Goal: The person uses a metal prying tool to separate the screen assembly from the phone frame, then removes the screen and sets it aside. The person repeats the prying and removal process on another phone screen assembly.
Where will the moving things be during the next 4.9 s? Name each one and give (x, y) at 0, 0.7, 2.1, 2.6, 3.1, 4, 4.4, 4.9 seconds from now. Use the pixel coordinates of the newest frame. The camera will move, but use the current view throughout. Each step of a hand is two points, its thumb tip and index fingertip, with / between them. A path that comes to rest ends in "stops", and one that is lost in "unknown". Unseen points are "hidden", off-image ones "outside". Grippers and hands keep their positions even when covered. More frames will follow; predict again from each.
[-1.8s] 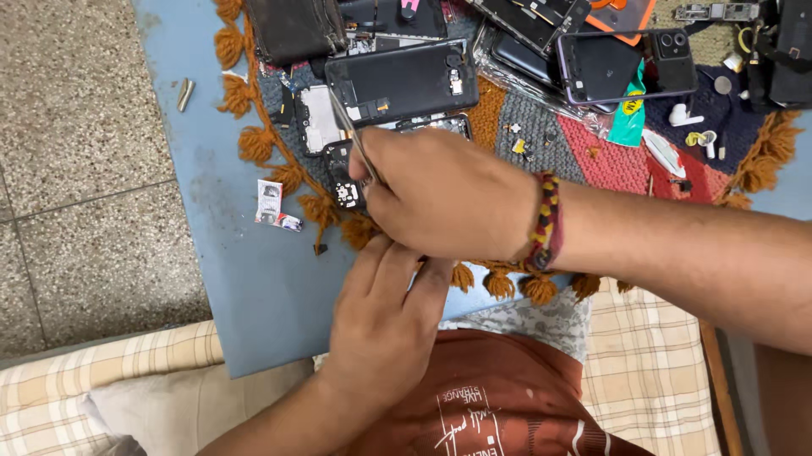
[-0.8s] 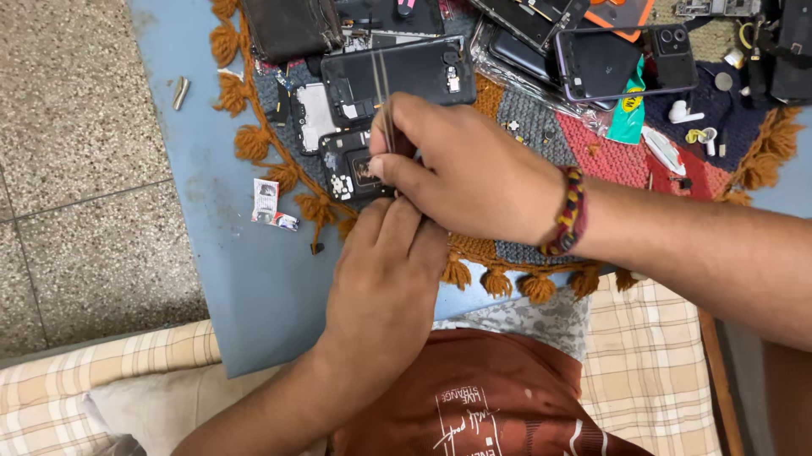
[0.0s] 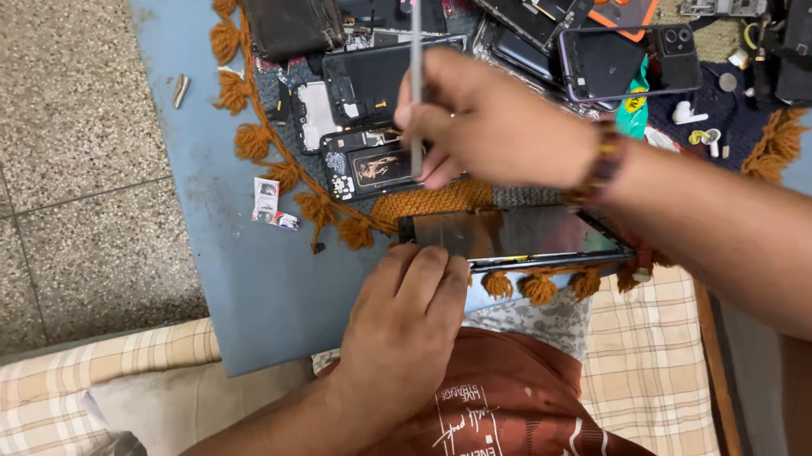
metal tweezers: (416, 86) (583, 201) (532, 240) (626, 137) (595, 174) (564, 262) (665, 136) (634, 219)
silver-backed LCD panel: (507, 234) (489, 227) (484, 197) (489, 193) (492, 206) (490, 178) (501, 182) (500, 184)
black frame with clear glass: (514, 258) (498, 251) hidden (496, 203) (498, 226) (491, 197) (506, 200) (505, 201)
left hand: (452, 305)/(457, 261) (449, 293)/(456, 249) (452, 252)/(453, 215) (442, 247)/(447, 201) (457, 269)/(454, 222) (458, 247)/(456, 199) (460, 255)/(455, 204) (458, 256)/(457, 205)
right hand: (396, 113)/(397, 110) (536, 243)/(546, 218) (488, 246)/(484, 226) (548, 187)/(565, 166) (543, 225)/(551, 208) (533, 237)/(527, 221) (582, 191)/(596, 181) (580, 223)/(577, 201)

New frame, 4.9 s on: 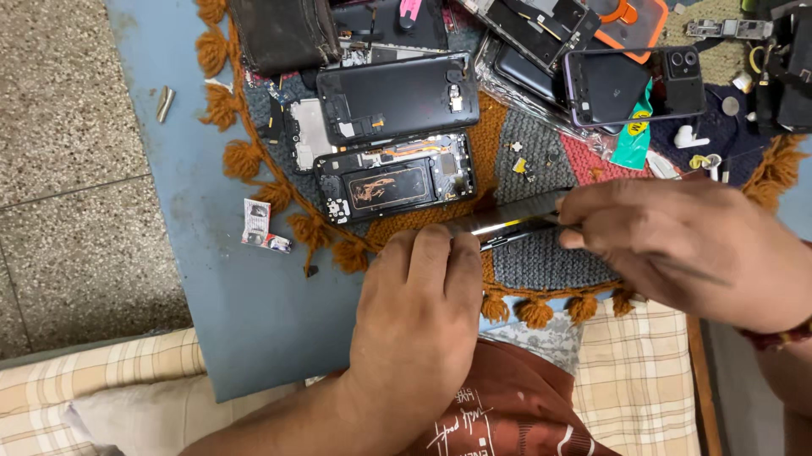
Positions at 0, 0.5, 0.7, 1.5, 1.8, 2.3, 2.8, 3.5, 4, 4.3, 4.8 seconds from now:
metal tweezers: (647, 256) (648, 253) (704, 179) (689, 212) (714, 238) (692, 306) (651, 263) (621, 189) (592, 168) (594, 196) (645, 214)
silver-backed LCD panel: (510, 214) (507, 211) (507, 217) (496, 225) (496, 226) (467, 248) (466, 249) (458, 237) (452, 238) (448, 226) (446, 224)
black frame with clear glass: (514, 232) (511, 231) (512, 236) (501, 249) (502, 249) (472, 263) (469, 264) (464, 260) (458, 261) (452, 246) (450, 245)
left hand: (463, 287)/(463, 234) (467, 290)/(464, 238) (466, 293)/(463, 239) (467, 303)/(463, 261) (462, 304)/(460, 261) (409, 330)/(412, 294) (411, 325)/(415, 296) (407, 308)/(410, 264) (404, 307)/(407, 262) (391, 288)/(402, 239) (393, 290)/(401, 240)
right hand: (589, 254)/(589, 234) (596, 252)/(601, 237) (620, 215)/(642, 210) (629, 246)/(638, 240) (663, 259)/(670, 245) (627, 306)/(654, 293) (599, 285)/(609, 278) (573, 234)/(587, 216) (538, 229)/(550, 216) (544, 235)/(546, 224) (572, 240)/(582, 220)

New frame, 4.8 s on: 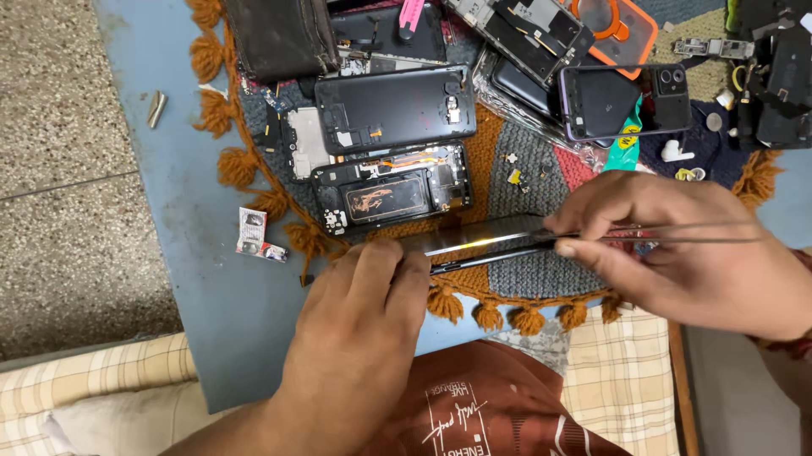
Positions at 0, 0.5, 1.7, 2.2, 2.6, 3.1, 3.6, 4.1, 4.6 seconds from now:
metal tweezers: (653, 233) (646, 261) (566, 282) (567, 288) (560, 311) (529, 317) (634, 299) (651, 317) (632, 344)
silver-backed LCD panel: (459, 238) (468, 257) (453, 260) (454, 264) (463, 268) (460, 281) (445, 297) (423, 311) (433, 312)
black frame with clear glass: (463, 258) (473, 276) (456, 281) (457, 282) (463, 285) (462, 300) (437, 314) (421, 324) (428, 325)
left hand: (405, 303)/(415, 253) (411, 329)/(419, 294) (406, 316)/(386, 305) (401, 330)/(385, 318) (423, 346)/(383, 330) (492, 350)/(499, 332) (462, 356)/(463, 349) (413, 353)/(406, 373) (440, 373)/(446, 368)
right hand: (581, 255)/(593, 237) (602, 264)/(579, 245) (536, 284)/(506, 242) (528, 297)/(508, 252) (549, 312)/(524, 272) (532, 329)/(513, 299) (578, 300)/(543, 296) (640, 337)/(633, 324) (594, 348)/(608, 350)

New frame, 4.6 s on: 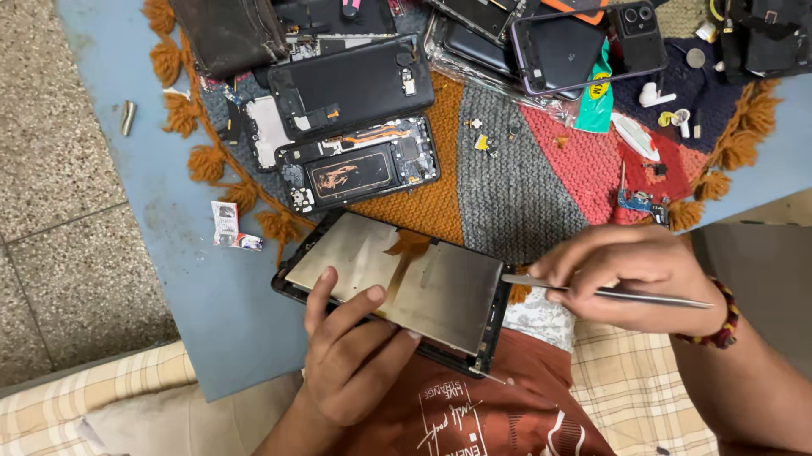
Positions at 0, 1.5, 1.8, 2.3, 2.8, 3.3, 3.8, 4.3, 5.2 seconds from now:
metal tweezers: (606, 293) (614, 259) (590, 293) (536, 264) (518, 273) (500, 280) (604, 187) (614, 180) (636, 202)
silver-backed LCD panel: (396, 280) (434, 228) (425, 240) (416, 245) (415, 244) (415, 245) (472, 198) (482, 195) (496, 203)
black frame with clear glass: (392, 293) (413, 257) (405, 265) (399, 268) (399, 268) (399, 270) (385, 294) (227, 207) (279, 116)
left hand: (409, 340)/(411, 333) (447, 293)/(458, 280) (444, 317)/(449, 303) (433, 334)/(441, 316) (434, 337)/(442, 320) (433, 348)/(442, 331) (419, 374)/(430, 351) (280, 261)/(281, 277) (389, 207)/(392, 179)
right hand: (568, 302)/(582, 301) (561, 257)/(566, 253) (537, 271)/(516, 244) (508, 274)/(484, 242) (488, 322)/(469, 222) (466, 309)/(460, 222) (542, 181)/(541, 188) (548, 175)/(543, 197) (581, 193)/(560, 189)

